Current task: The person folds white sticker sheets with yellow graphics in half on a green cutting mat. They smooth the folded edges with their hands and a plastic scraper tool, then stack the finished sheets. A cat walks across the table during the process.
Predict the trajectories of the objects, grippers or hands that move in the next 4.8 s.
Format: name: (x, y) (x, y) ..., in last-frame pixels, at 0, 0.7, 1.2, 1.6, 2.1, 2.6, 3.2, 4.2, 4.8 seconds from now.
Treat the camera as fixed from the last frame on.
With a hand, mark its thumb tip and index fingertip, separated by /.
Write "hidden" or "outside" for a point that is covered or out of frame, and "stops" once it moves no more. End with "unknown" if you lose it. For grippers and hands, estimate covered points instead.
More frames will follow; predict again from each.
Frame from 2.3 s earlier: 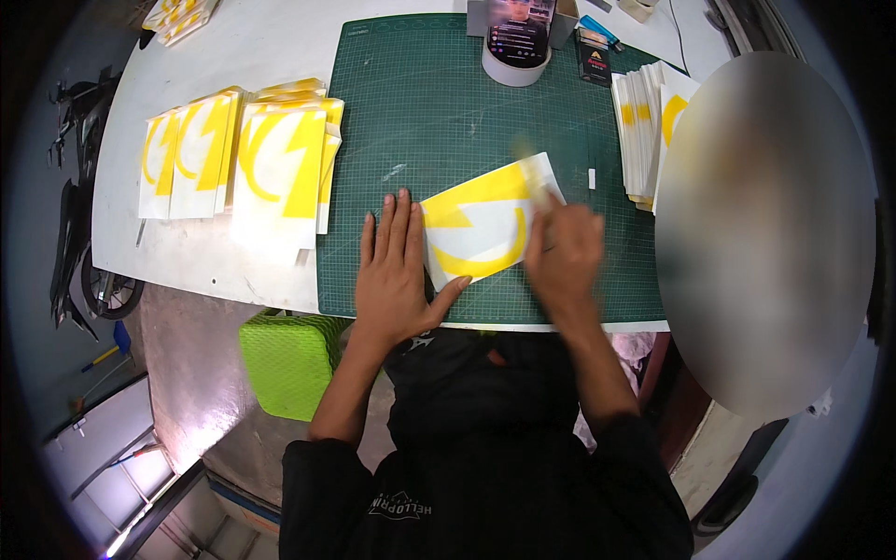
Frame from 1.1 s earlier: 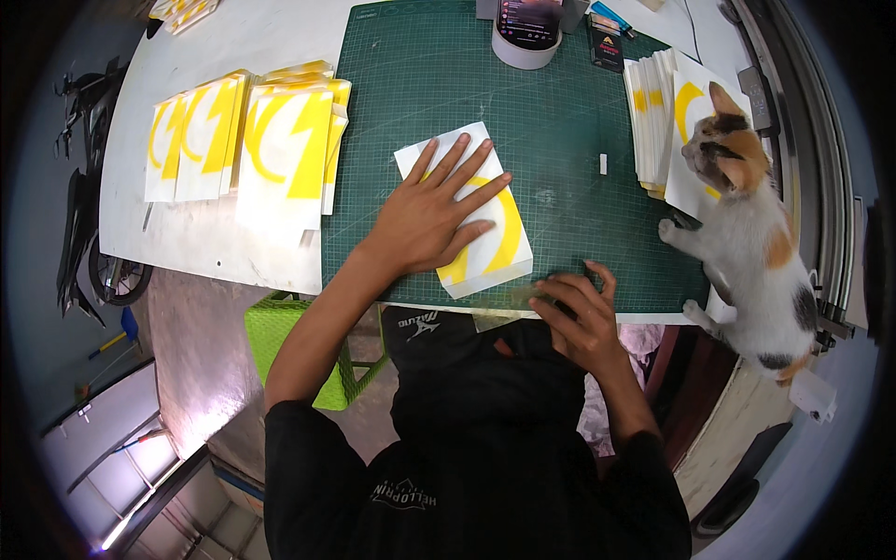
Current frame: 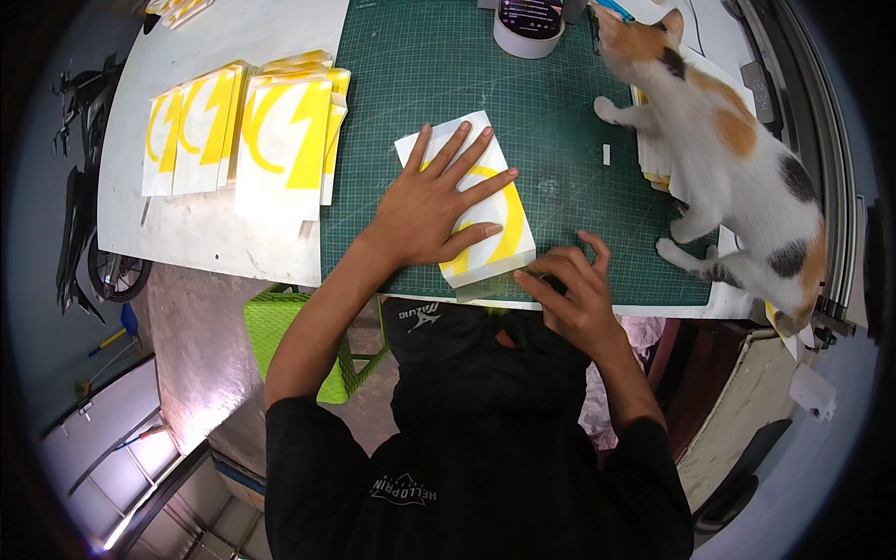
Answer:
white sheet with yellow logo: hidden hidden (467, 195) (467, 193) (450, 184) (450, 185) (450, 186) (478, 269) (290, 149)
clear plastic scraper: (493, 286) (483, 243) (570, 258) (534, 265) (538, 248) (492, 280) (490, 317) (665, 232) (665, 232)
right hand: (542, 286)/(520, 272) (521, 252)/(498, 228) (594, 282)/(599, 273) (562, 272)/(563, 261) (554, 288)/(557, 281) (520, 304)/(521, 297) (509, 320)/(504, 313) (533, 295)/(550, 264) (689, 231)/(715, 203)

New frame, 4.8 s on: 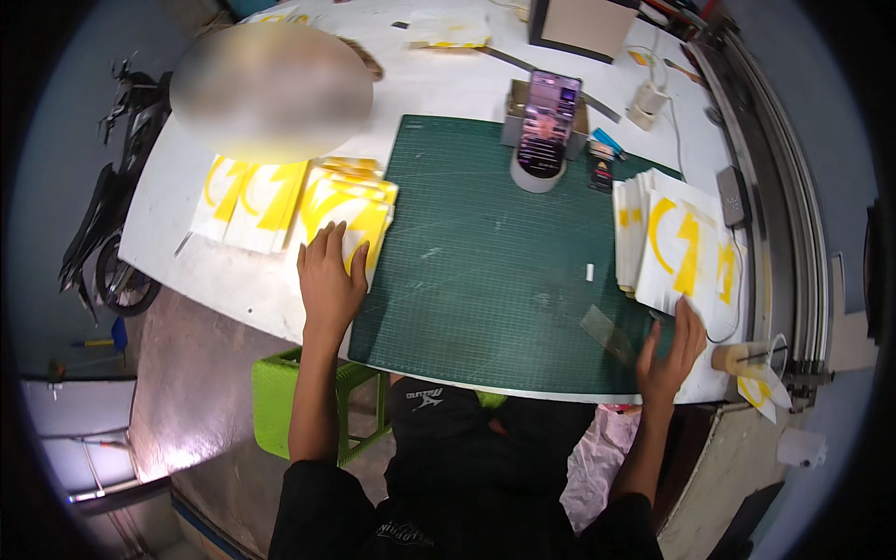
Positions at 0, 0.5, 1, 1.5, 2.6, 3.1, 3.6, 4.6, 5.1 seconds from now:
white sheet with yellow logo: (679, 248) (682, 269) (580, 332) (514, 359) (477, 335) (486, 332) (480, 343) (513, 332) (504, 329)
left hand: (359, 249)/(340, 223) (483, 334)/(481, 302) (455, 302)/(505, 287) (456, 320)/(469, 329) (418, 334)/(436, 332) (413, 322)/(427, 315) (411, 323)/(428, 303) (451, 336)/(440, 299) (442, 330)/(435, 298)
right hand: (657, 329)/(678, 302) (682, 337)/(681, 315) (625, 384)/(639, 361) (579, 373)/(573, 345) (601, 357)/(629, 334) (574, 354)/(581, 343) (547, 344)/(550, 326) (572, 352)/(579, 345) (561, 369)/(548, 317)

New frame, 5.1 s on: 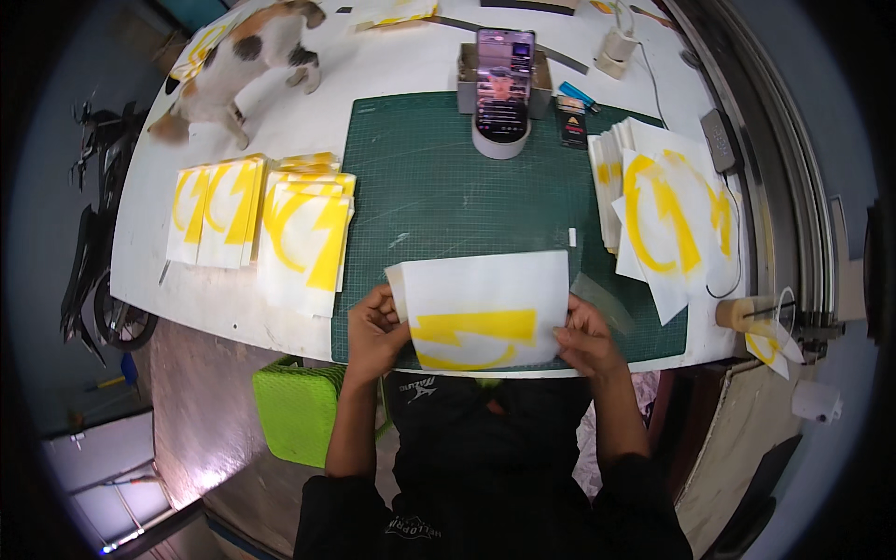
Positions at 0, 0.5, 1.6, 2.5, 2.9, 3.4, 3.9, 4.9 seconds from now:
white sheet with yellow logo: (484, 311) (495, 335) (484, 288) (478, 253) (477, 254) (471, 256) (473, 256) (489, 292)
left hand: (422, 318)/(411, 285) (429, 328)/(422, 282) (437, 328)/(427, 282) (424, 279)/(397, 257) (477, 338)/(470, 299) (475, 338)/(471, 301) (458, 346)/(444, 300) (511, 384)/(494, 331)
right hand: (552, 346)/(533, 290) (549, 344)/(517, 326) (541, 323)/(536, 308) (526, 281)/(541, 260) (542, 296)/(559, 275) (503, 328)/(503, 303) (506, 335)/(513, 305) (572, 234)/(548, 203)

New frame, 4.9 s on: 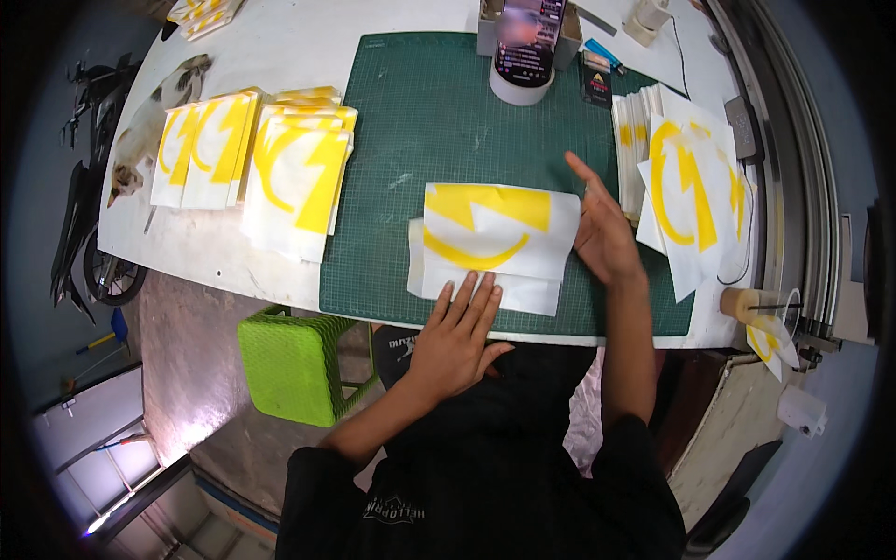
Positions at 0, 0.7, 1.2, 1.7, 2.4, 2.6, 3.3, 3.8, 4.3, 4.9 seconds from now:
left hand: (509, 348)/(496, 289) (508, 349)/(495, 292) (462, 299)/(484, 276) (460, 298)/(471, 189) (453, 301)/(469, 183) (463, 296)/(478, 184) (465, 316)/(468, 268) (468, 328)/(464, 273) (498, 335)/(472, 268) (466, 326)/(454, 273)
right hand: (591, 193)/(565, 158) (590, 168)/(550, 148) (560, 238)/(577, 203) (515, 298)/(525, 200) (529, 248)/(551, 189) (507, 293)/(514, 231) (505, 322)/(507, 276) (503, 332)/(510, 281) (498, 333)/(507, 278) (502, 319)/(512, 276)

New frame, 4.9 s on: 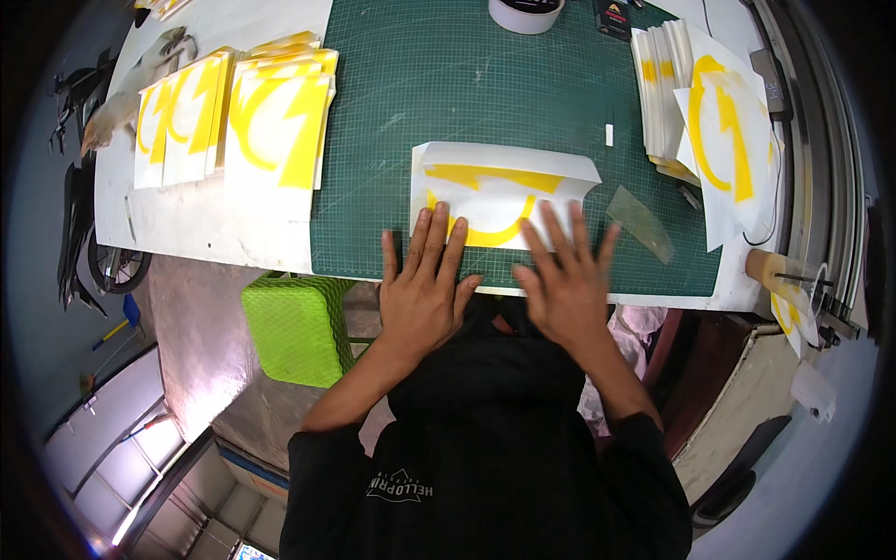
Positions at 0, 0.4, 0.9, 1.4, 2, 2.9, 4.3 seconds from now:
clear plastic scraper: (640, 224) (640, 224) (640, 224) (640, 224) (640, 224) (543, 188) (521, 281)
white sheet with yellow logo: (501, 195) (502, 197) (493, 198) (493, 198) (502, 197) (524, 189) (503, 176)
left hand: (474, 279)/(459, 221) (543, 283)/(517, 216) (547, 292)/(524, 222) (503, 247)/(495, 195) (497, 230)/(459, 151) (493, 250)/(455, 175) (507, 190)/(498, 129)
right hand: (515, 272)/(525, 223) (549, 240)/(566, 199) (496, 156)/(508, 155) (496, 154)/(513, 155) (564, 211)/(594, 160) (547, 217)/(551, 204) (550, 302)/(545, 293)

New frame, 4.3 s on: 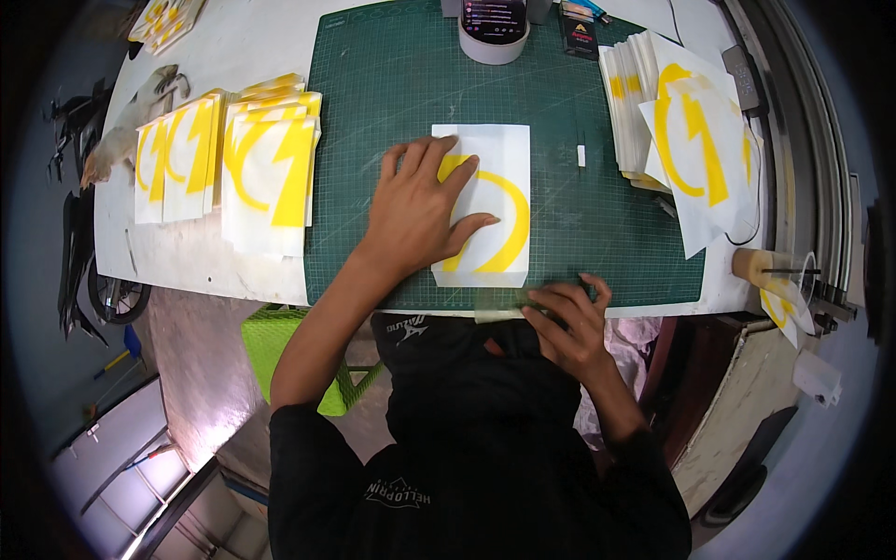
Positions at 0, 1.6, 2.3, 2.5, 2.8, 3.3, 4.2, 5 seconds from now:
clear plastic scraper: (504, 304) (603, 228) stops
white sheet with yellow logo: (482, 204) (486, 236) (245, 185) stops
white sheet with yellow logo: (692, 148) (692, 148) (568, 193) (480, 246) (470, 263) (492, 260) (491, 275) (470, 201)
left hand: (486, 217)/(474, 160) (500, 220)/(507, 174) (333, 195)/(317, 170) (400, 211)/(431, 215) (413, 258)/(441, 271) (407, 261)/(432, 264) (398, 242)/(384, 219) (432, 251)/(398, 209)
right hand: (536, 321)/(529, 313) (536, 261)/(554, 245) (606, 297)/(599, 283) (557, 324)/(541, 302) (557, 273)/(565, 234) (576, 279)/(583, 261) (606, 327)/(540, 255) (534, 242)/(543, 228)

